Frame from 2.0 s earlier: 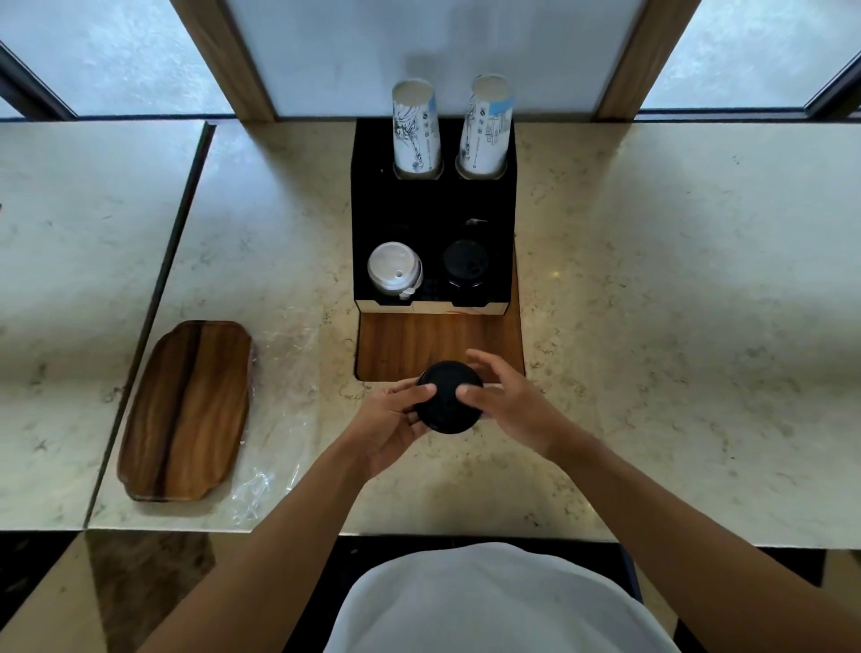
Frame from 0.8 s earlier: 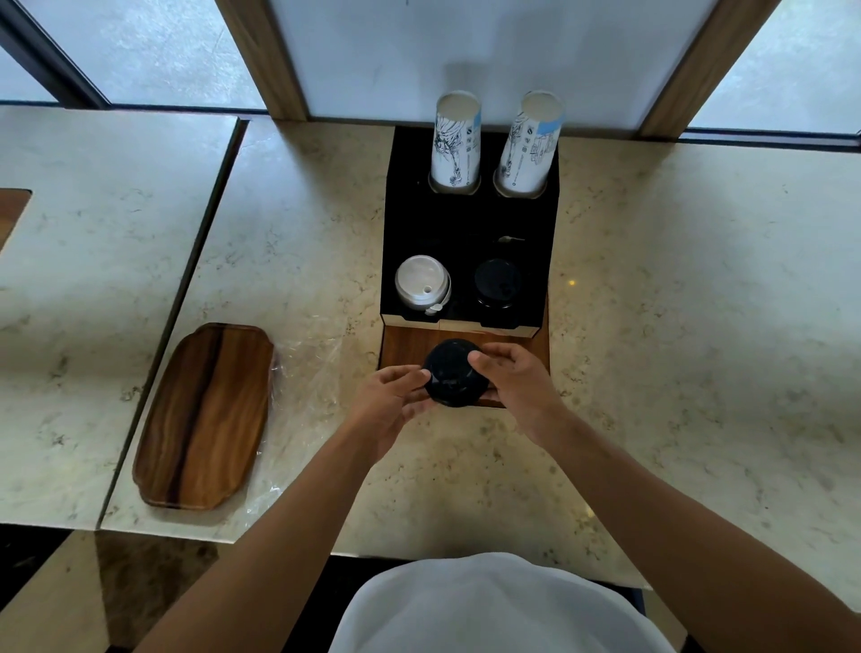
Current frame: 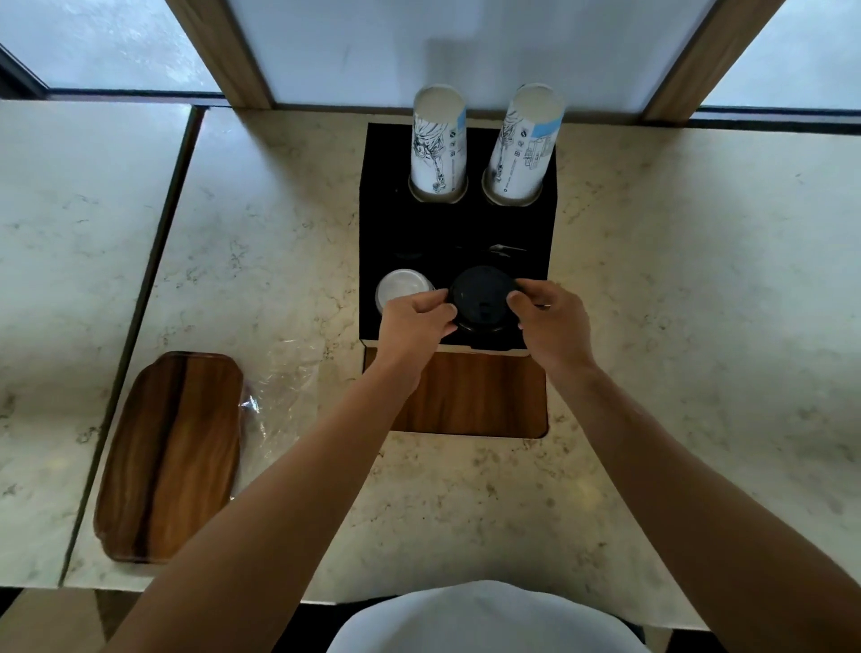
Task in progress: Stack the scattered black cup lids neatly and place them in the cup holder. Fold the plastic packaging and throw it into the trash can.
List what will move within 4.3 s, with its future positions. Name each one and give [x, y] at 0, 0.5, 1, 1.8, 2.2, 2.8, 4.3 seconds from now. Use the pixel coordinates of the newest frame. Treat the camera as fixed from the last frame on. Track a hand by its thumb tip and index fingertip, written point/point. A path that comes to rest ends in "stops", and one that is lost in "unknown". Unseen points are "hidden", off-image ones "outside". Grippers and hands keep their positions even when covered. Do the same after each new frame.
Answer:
clear plastic packaging: [278, 411] [278, 411] [278, 411] [278, 411] [278, 411] [278, 411] [428, 440]
left hand: [450, 308]/[449, 293] [472, 293]/[457, 283] [472, 302]/[456, 293] [460, 309]/[444, 300] [368, 366]/[363, 356] [235, 466]/[231, 459] [395, 504]/[390, 493]
right hand: [516, 289]/[518, 279] [529, 276]/[529, 276] [524, 284]/[522, 286] [532, 304]/[531, 282] [446, 374]/[439, 362] [328, 444]/[329, 437] [453, 494]/[445, 475]

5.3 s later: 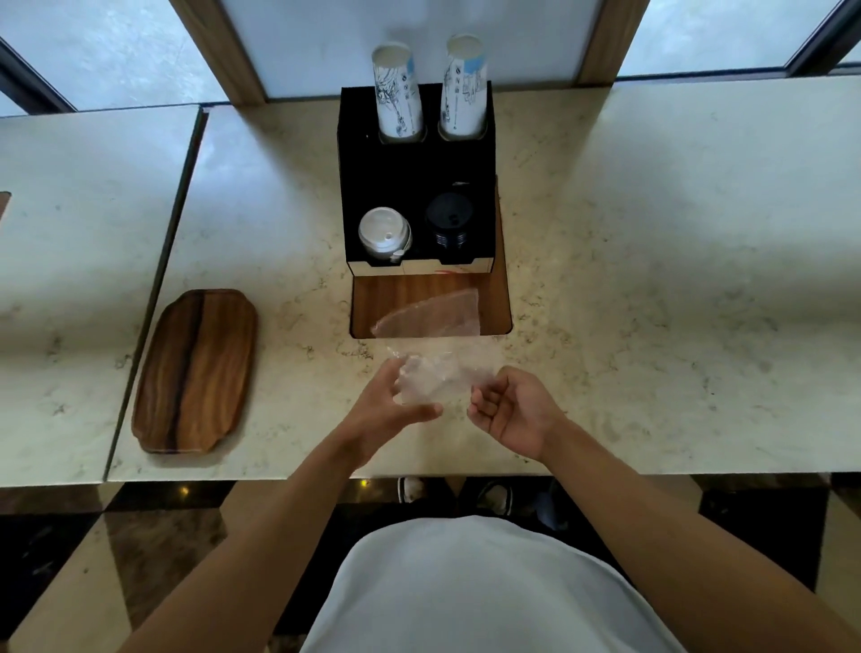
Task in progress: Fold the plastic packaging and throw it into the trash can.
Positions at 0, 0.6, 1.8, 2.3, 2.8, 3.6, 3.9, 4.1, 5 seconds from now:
clear plastic packaging: [441, 357] [429, 363] [429, 345] [436, 414] [431, 373] [441, 374] [441, 377] [443, 384] [442, 397]
left hand: [440, 408]/[429, 367] [425, 385]/[425, 381] [388, 378]/[406, 360] [424, 389]/[434, 400] [425, 376]/[426, 374] [420, 383]/[428, 356] [419, 388]/[437, 372] [411, 364]/[431, 380] [438, 397]/[439, 374]
right hand: [482, 389]/[472, 385] [454, 355]/[438, 371] [462, 348]/[441, 348] [452, 375]/[439, 380] [462, 344]/[443, 363] [449, 382]/[441, 355] [453, 378]/[439, 364] [473, 362]/[452, 373] [450, 408]/[435, 361]

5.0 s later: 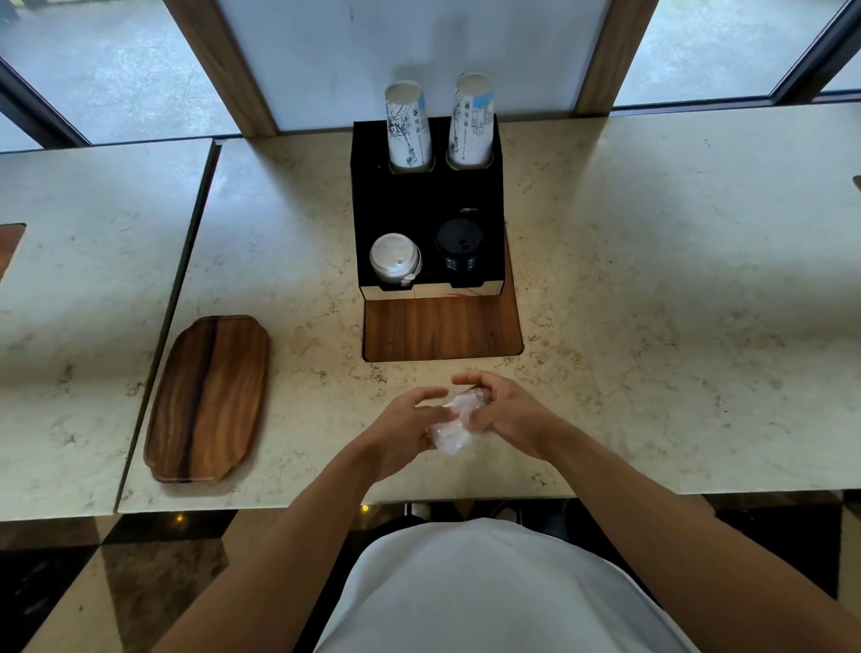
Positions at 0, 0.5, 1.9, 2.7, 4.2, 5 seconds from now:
clear plastic packaging: [457, 420] [446, 410] [447, 414] [452, 402] [709, 608] [590, 540]
left hand: [455, 420]/[455, 397] [434, 413]/[438, 404] [439, 413]/[438, 399] [438, 406]/[432, 393] [688, 586]/[696, 580] [588, 522]/[581, 521]
right hand: [468, 431]/[450, 384] [451, 413]/[446, 418] [454, 408]/[452, 400] [461, 401]/[469, 388] [715, 626]/[725, 615] [597, 551]/[595, 548]

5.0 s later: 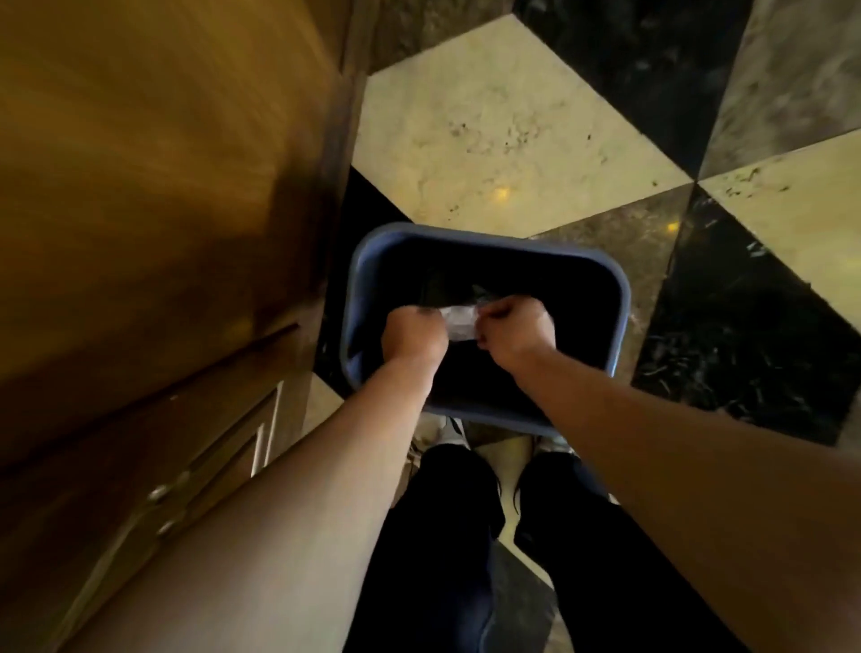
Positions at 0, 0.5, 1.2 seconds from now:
clear plastic packaging: [460, 322] [458, 314] [505, 338]
left hand: [426, 314]/[428, 317] [430, 298]/[424, 305] [443, 272]/[422, 296]
right hand: [482, 315]/[477, 315] [479, 300]/[478, 305] [549, 284]/[553, 304]

